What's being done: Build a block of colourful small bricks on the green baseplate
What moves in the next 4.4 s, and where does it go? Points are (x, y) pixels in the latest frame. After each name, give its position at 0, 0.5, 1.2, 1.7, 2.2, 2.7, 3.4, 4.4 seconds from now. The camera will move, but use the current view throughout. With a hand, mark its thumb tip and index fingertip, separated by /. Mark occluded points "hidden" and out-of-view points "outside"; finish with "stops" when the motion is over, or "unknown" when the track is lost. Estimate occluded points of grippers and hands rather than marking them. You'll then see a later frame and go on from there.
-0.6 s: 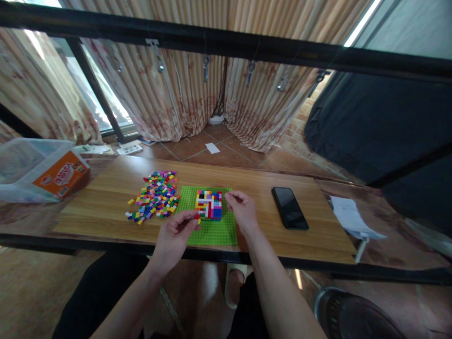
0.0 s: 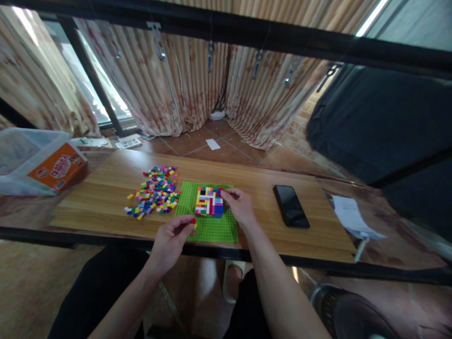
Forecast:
small red brick: (194, 220) (195, 221) (199, 205) (205, 204) (224, 192) (218, 195) (219, 192) hidden
small yellow brick: (195, 226) (196, 226) hidden hidden (184, 215) (187, 217) (189, 206) (216, 195)
left hand: (197, 224)/(196, 220) (198, 223)/(198, 219) (203, 211)/(201, 203) (207, 207)/(205, 200) (185, 215)/(186, 210) (187, 216)/(189, 213) (190, 208)/(189, 205) (214, 195)/(217, 198)
right hand: (221, 192)/(221, 193) (221, 192)/(218, 194) (212, 200)/(207, 202) (208, 204)/(202, 208) (224, 195)/(221, 195) (220, 196)/(218, 196) (218, 196)/(221, 194) (222, 190)/(222, 192)

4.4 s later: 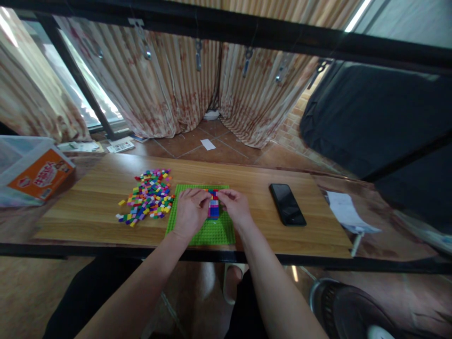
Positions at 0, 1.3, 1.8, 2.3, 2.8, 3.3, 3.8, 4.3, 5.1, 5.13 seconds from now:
yellow oblong brick: (121, 202) (121, 202) (123, 201) (194, 209) (217, 198) (217, 198) hidden hidden hidden hidden
left hand: (209, 198)/(213, 201) (152, 212)/(157, 205) (122, 204)/(123, 205) (192, 210)/(194, 210) (213, 200)/(216, 200) (213, 199)/(216, 200) (213, 200)/(216, 204) (212, 205)/(216, 202) (160, 218)/(162, 215) (161, 218)/(163, 215)

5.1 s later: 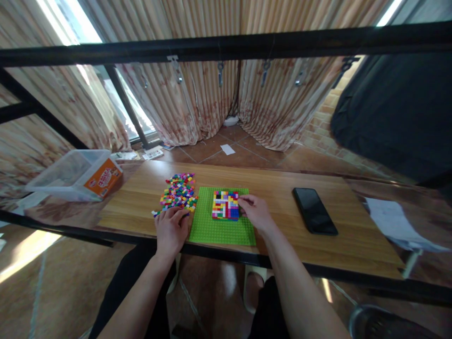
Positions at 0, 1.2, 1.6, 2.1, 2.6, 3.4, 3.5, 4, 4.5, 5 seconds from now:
left hand: (187, 215)/(189, 213) (229, 201)/(233, 202) (231, 201)/(234, 202) (228, 202)/(231, 198) (229, 203)/(231, 198) (228, 203)/(231, 198) (229, 203)/(231, 199) (228, 203)/(231, 198) (228, 206)/(231, 198) (180, 215)/(179, 209)

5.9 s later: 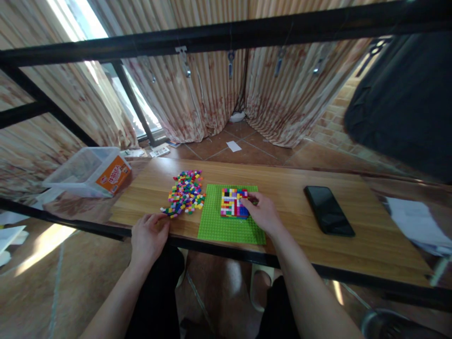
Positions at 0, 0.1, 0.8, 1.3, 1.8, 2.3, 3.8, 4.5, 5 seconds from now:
small pink brick: hidden hidden hidden (200, 224) (198, 224) (197, 222) (204, 218) (236, 197) (235, 197)
left hand: (168, 220)/(168, 217) (170, 220)/(170, 218) (180, 218)/(182, 216) (197, 229)/(198, 225) (196, 228)/(197, 226) (195, 227)/(198, 223) (198, 232)/(203, 226) stops
right hand: (242, 199)/(243, 196) (242, 199)/(242, 196) (238, 198)/(234, 198) (199, 226)/(199, 227) (199, 226)/(198, 231) (199, 222)/(197, 226) (205, 218)/(201, 220) (239, 199)/(236, 199) (239, 199)/(237, 198)

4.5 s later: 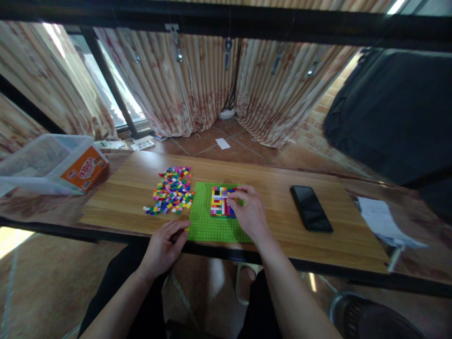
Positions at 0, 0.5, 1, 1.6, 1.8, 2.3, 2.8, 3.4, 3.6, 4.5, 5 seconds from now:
small yellow brick: (187, 229) (187, 229) (187, 229) (186, 228) (184, 225) (229, 198) (235, 197) stops
left hand: (187, 232)/(192, 227) (188, 232)/(192, 226) (188, 232)/(192, 227) (187, 230)/(191, 227) (186, 230)/(187, 226) (228, 201)/(230, 200) (233, 200)/(236, 198) (232, 201)/(233, 202) stops
right hand: (229, 198)/(226, 198) (230, 198)/(228, 197) (229, 197)/(231, 193) (233, 194)/(234, 192) (241, 189)/(240, 188) (245, 188)/(242, 187) (241, 190)/(238, 191) (237, 197)/(235, 194) (237, 197)/(235, 194) (236, 198)/(233, 194) (234, 200)/(233, 197)

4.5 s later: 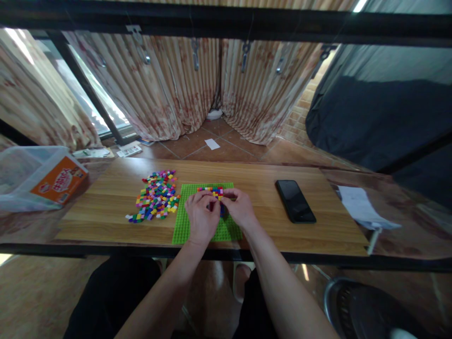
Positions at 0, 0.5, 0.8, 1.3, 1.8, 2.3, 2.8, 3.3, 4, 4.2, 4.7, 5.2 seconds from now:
left hand: (216, 201)/(218, 204) (215, 200)/(218, 203) (214, 202)/(217, 203) (166, 218)/(168, 217) (174, 209)/(172, 207) (172, 210)/(172, 209) (177, 208)/(175, 207) (177, 204)/(178, 205) (221, 199)/(224, 201) stops

